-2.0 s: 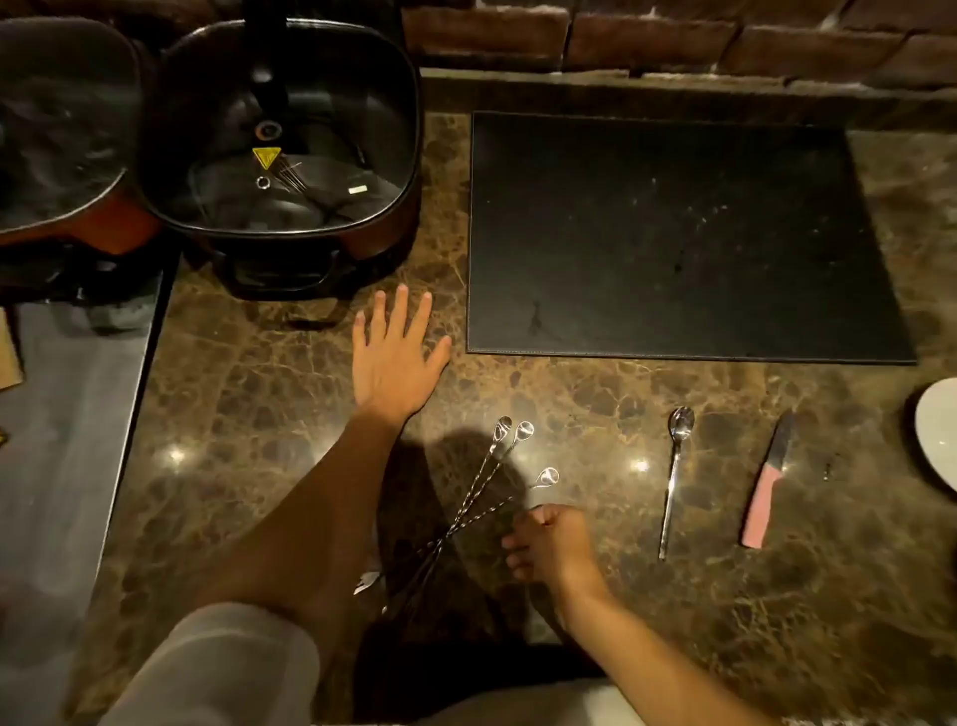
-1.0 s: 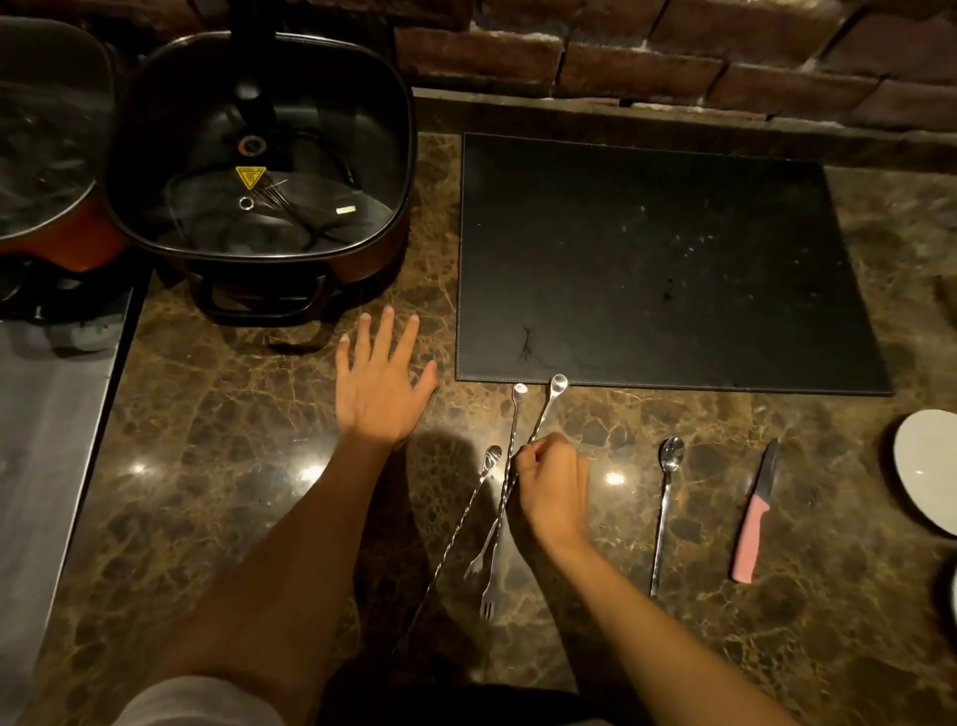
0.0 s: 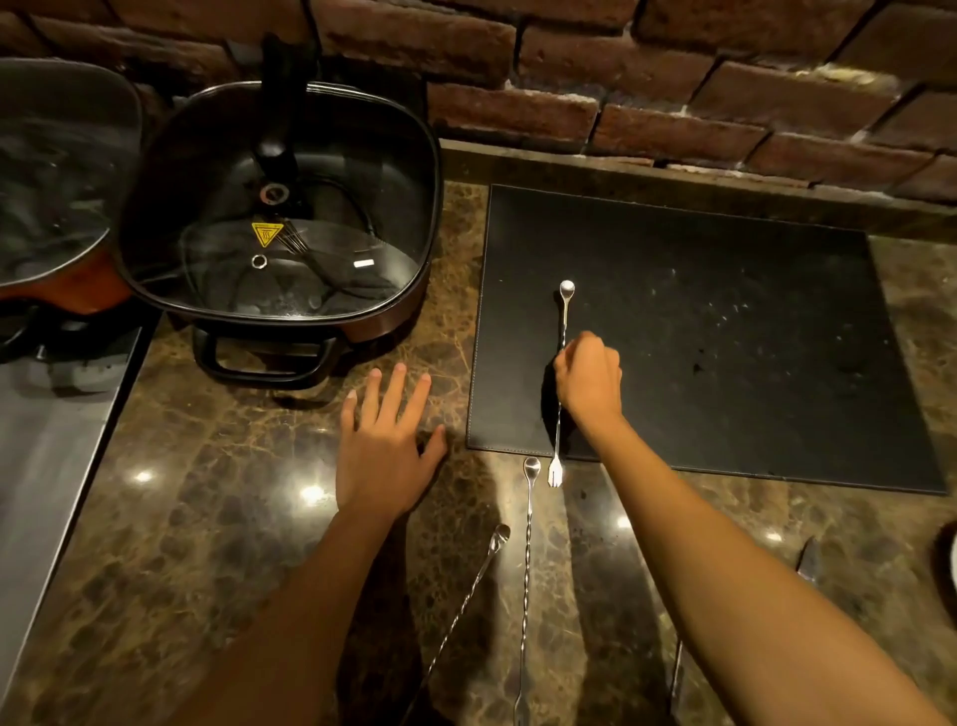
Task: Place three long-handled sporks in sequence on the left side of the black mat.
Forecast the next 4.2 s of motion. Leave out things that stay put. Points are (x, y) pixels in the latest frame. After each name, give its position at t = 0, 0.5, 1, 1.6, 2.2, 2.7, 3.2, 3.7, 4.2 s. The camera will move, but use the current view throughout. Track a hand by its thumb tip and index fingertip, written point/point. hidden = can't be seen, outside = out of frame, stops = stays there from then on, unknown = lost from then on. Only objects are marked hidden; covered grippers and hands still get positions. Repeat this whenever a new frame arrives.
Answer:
long twisted-handle metal spork: (526, 590) (526, 590) (526, 590) (524, 590) (522, 600) (536, 461) (541, 378) (536, 381) (534, 385)
right hand: (570, 354)/(571, 363) (580, 350)/(581, 355) (574, 442)/(567, 453) (527, 592)/(532, 591) (529, 590)/(527, 598) (542, 462)/(535, 465) (550, 373)/(550, 384) (540, 381)/(542, 398) (449, 602)/(474, 622)

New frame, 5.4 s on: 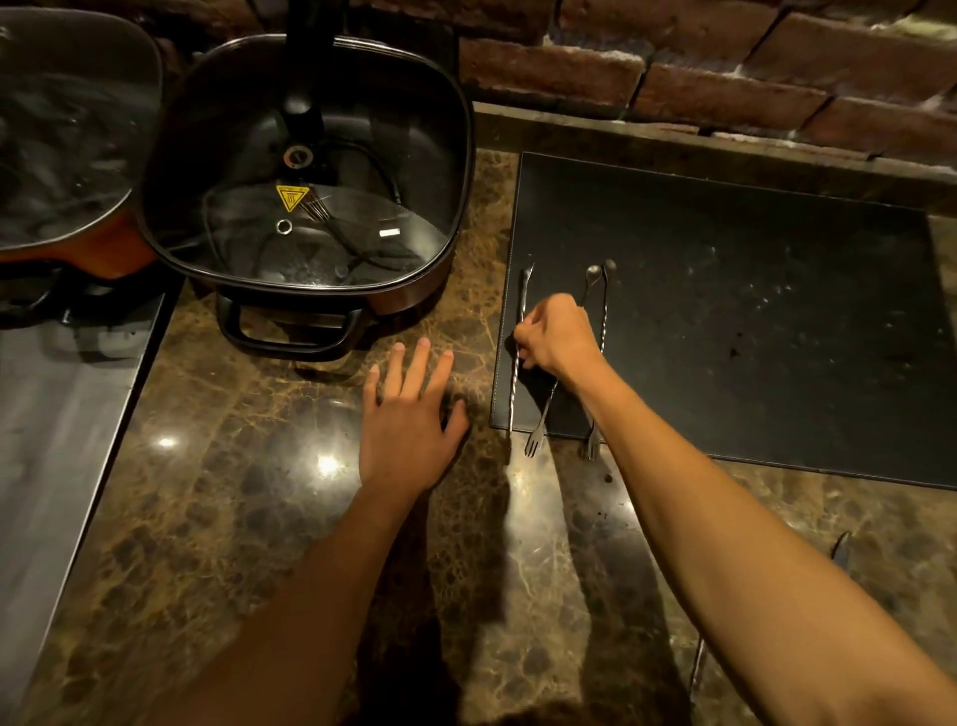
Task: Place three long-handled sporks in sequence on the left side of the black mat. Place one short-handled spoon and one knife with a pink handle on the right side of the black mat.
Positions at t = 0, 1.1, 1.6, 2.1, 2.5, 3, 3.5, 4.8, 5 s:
long twisted-handle metal spork: (516, 367) (534, 360) stops
short metal spoon: (698, 663) (698, 663) (698, 663) (698, 663) (748, 627) (776, 504) (732, 367) (712, 354) (712, 354)
left hand: (456, 400)/(440, 351) (455, 400)/(441, 353) (456, 403)/(441, 357) (608, 533)/(586, 462) (685, 539)/(684, 474) (678, 517)/(676, 459) stops
right hand: (530, 333)/(522, 336) (551, 319)/(540, 328) (645, 363)/(630, 369) (758, 582)/(754, 594) (732, 624)/(728, 612) (766, 509)/(758, 516) (743, 375)/(726, 374) (860, 520)/(848, 517) (841, 628)/(852, 646)

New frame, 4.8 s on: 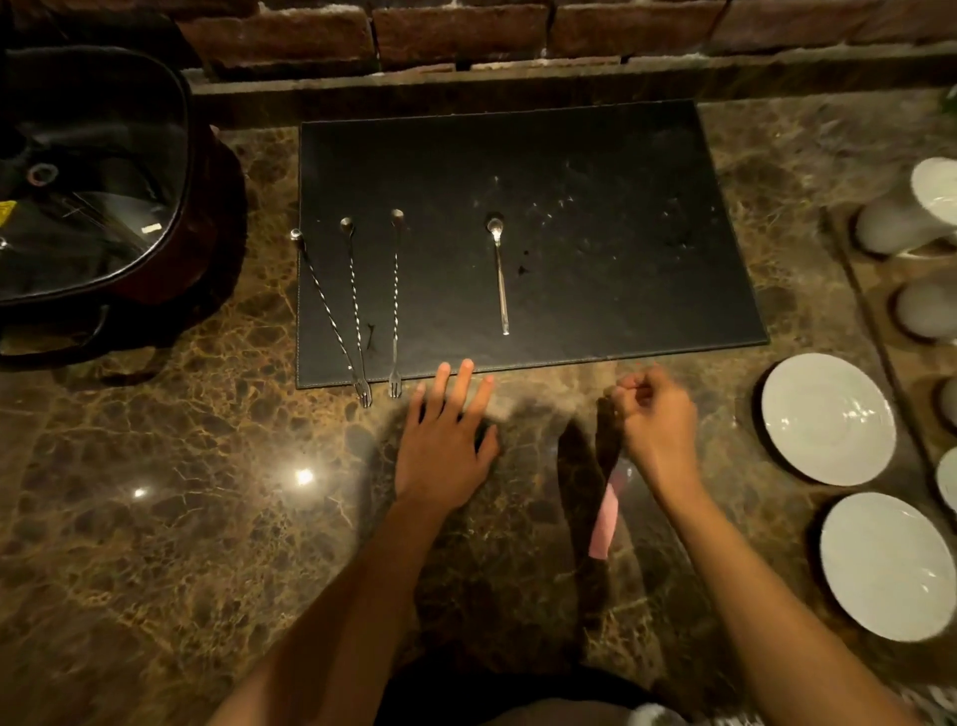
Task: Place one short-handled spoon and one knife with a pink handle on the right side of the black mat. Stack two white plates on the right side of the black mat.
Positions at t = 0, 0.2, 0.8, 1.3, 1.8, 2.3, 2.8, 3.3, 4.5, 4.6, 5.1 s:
knife with pink handle: (615, 486) (615, 486) (617, 478) (597, 282) (579, 250) stops
small white plate: (888, 566) (888, 566) (888, 566) (888, 566) (888, 566) (888, 566) (888, 566) (888, 566) (793, 338) (763, 310) (716, 288)
left hand: (488, 429)/(482, 380) (488, 429)/(482, 380) (494, 424)/(481, 376) (490, 425)/(479, 379) (489, 427)/(479, 378) (489, 427)/(480, 378) (531, 445)/(517, 398) (771, 556)/(793, 548) (706, 354)/(737, 341) (683, 327)/(713, 313) (644, 302)/(657, 293)
right hand: (624, 390)/(615, 390) (627, 487)/(627, 498) (602, 499)/(616, 511) (589, 310)/(600, 307) (578, 270)/(592, 264) (579, 266)/(602, 263) (878, 450)/(863, 454) outside (855, 321)/(830, 326) (822, 294)/(796, 299) (764, 281)/(745, 287)

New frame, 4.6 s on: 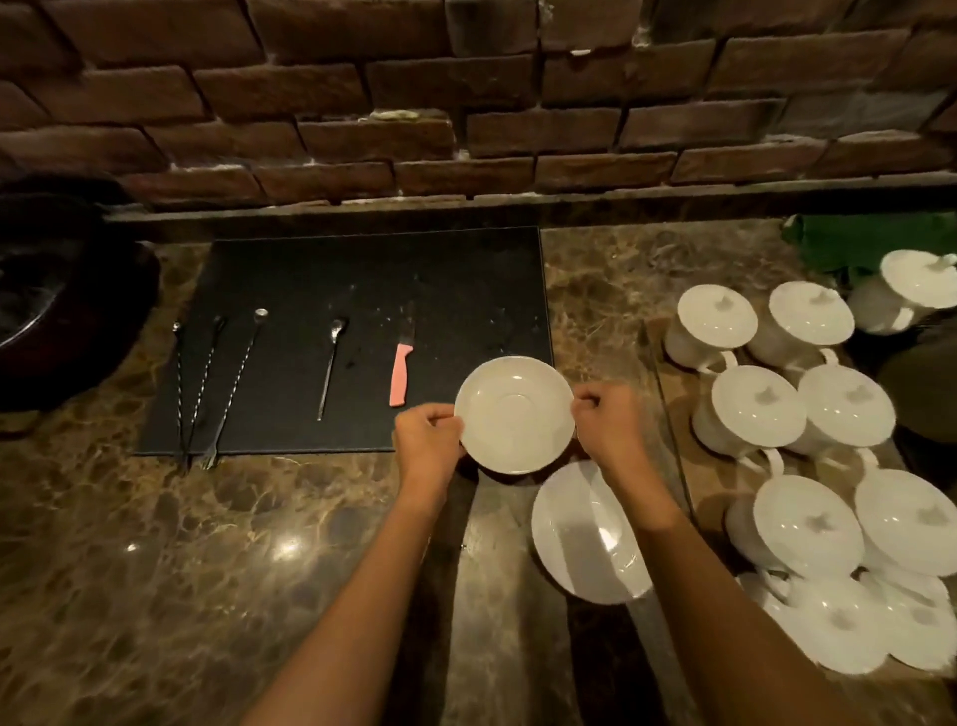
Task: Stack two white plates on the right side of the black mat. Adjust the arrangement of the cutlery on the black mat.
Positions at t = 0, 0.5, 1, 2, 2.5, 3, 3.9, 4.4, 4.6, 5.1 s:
long twisted-handle metal spork: (235, 388) (235, 388) (235, 388) (235, 388) (235, 388) (235, 388) (235, 388) (235, 388) (235, 388) (192, 384)
small white plate: (514, 415) (509, 391) (510, 392) hidden hidden hidden hidden hidden hidden hidden
small white plate: (592, 531) (592, 531) (592, 531) (516, 393) (508, 390) stops
left hand: (455, 425)/(467, 415) (456, 399)/(463, 392) (503, 482)/(514, 487) (453, 404)/(462, 402) (451, 400)/(461, 401) (429, 431)/(440, 433) (128, 506)/(100, 465) (141, 483)/(134, 446) (152, 485)/(143, 444) (143, 481)/(134, 441)
right hand: (581, 403)/(560, 406) (566, 387)/(552, 391) (657, 480)/(644, 492) (580, 392)/(564, 395) (568, 387)/(559, 386) (571, 422)/(556, 426) (279, 498)/(252, 499) (237, 416)/(218, 415) (228, 388)/(218, 390) (237, 381)/(235, 380)

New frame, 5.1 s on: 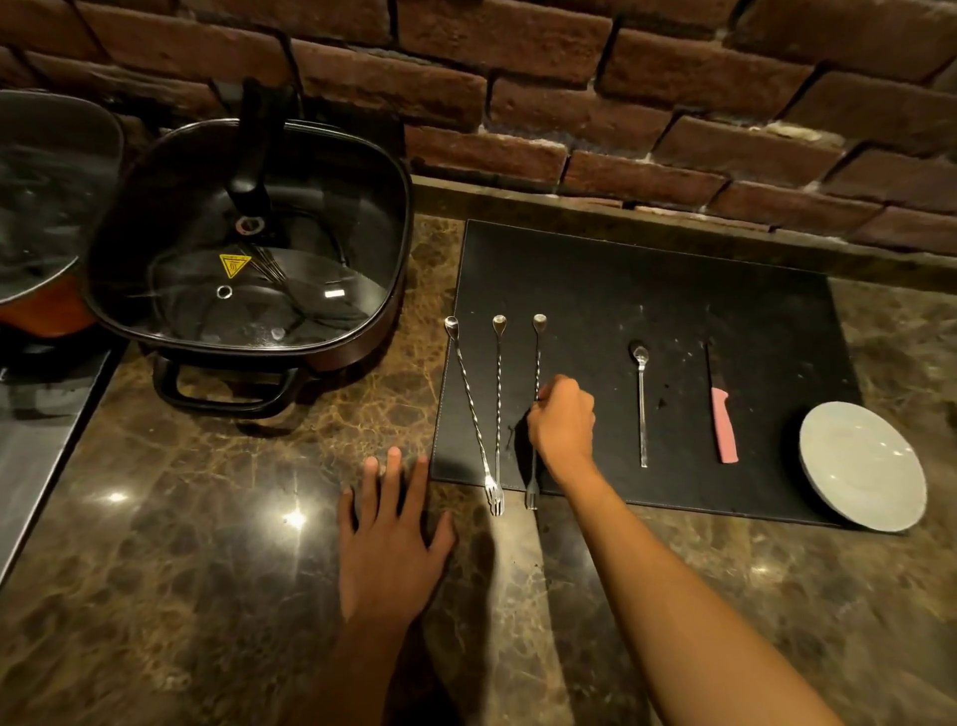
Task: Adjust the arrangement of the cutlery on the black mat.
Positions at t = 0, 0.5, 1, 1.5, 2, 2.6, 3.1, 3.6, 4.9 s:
long twisted-handle metal spork: (535, 412) (544, 396) (536, 397) (539, 390) stops
long twisted-handle metal spork: (498, 413) (498, 413) (498, 413) (498, 411) (507, 395) (507, 381) stops
long twisted-handle metal spork: (474, 415) (474, 415) (474, 415) (474, 415) (474, 415) (474, 415) (470, 394) stops
right hand: (550, 407)/(542, 404) (556, 390)/(545, 389) (553, 385)/(541, 391) (498, 413)/(505, 415) (516, 396)/(514, 407) (488, 389)/(498, 391) (478, 400)/(479, 403) (473, 392)/(477, 396) (470, 393)/(476, 399)

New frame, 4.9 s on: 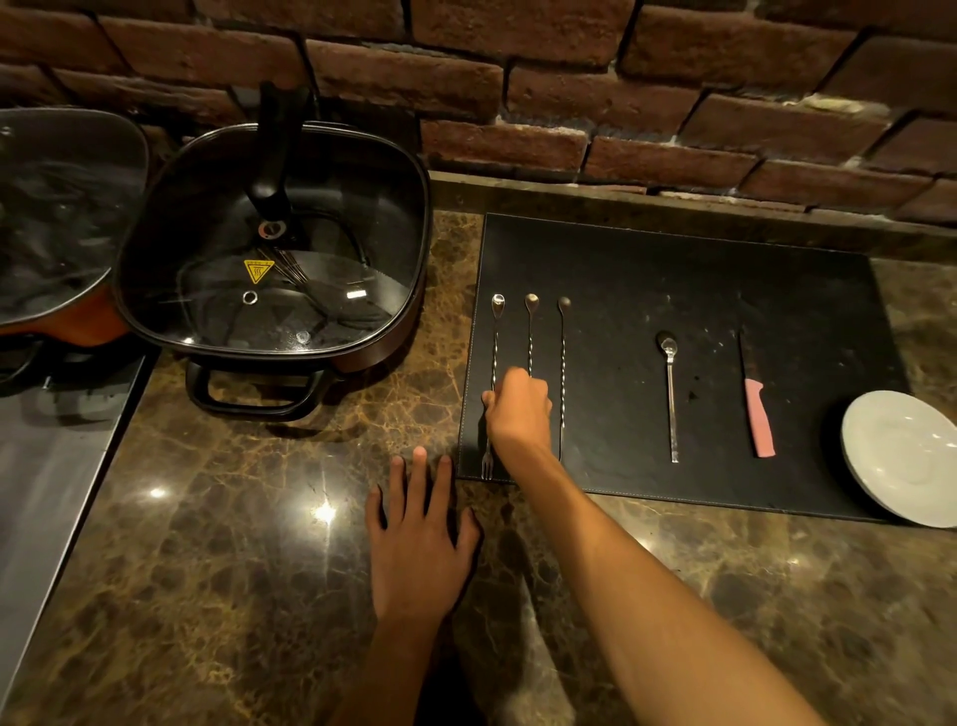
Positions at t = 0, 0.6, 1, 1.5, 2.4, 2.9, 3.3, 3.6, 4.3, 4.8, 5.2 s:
short metal spoon: (671, 397) (671, 397) (671, 397) (671, 397) (672, 398) (662, 396) (663, 394) (662, 393) (655, 385) stops
left hand: (461, 509)/(438, 462) (461, 510)/(437, 463) (460, 511)/(438, 462) (459, 509)/(436, 462) (663, 563)/(650, 500) (665, 564)/(651, 499) (664, 565)/(651, 498) (664, 564)/(650, 500) (664, 563)/(650, 500) (659, 564)/(651, 500) (656, 563)/(651, 499)
right hand: (494, 391)/(499, 396) (494, 391)/(498, 399) (579, 384)/(566, 390) (697, 415)/(680, 410) (668, 396)/(681, 398) (682, 400)/(670, 412) (681, 403)/(668, 409) (676, 392)/(669, 403) (664, 384)/(666, 386) (761, 386)/(761, 388) (747, 411)/(756, 409)

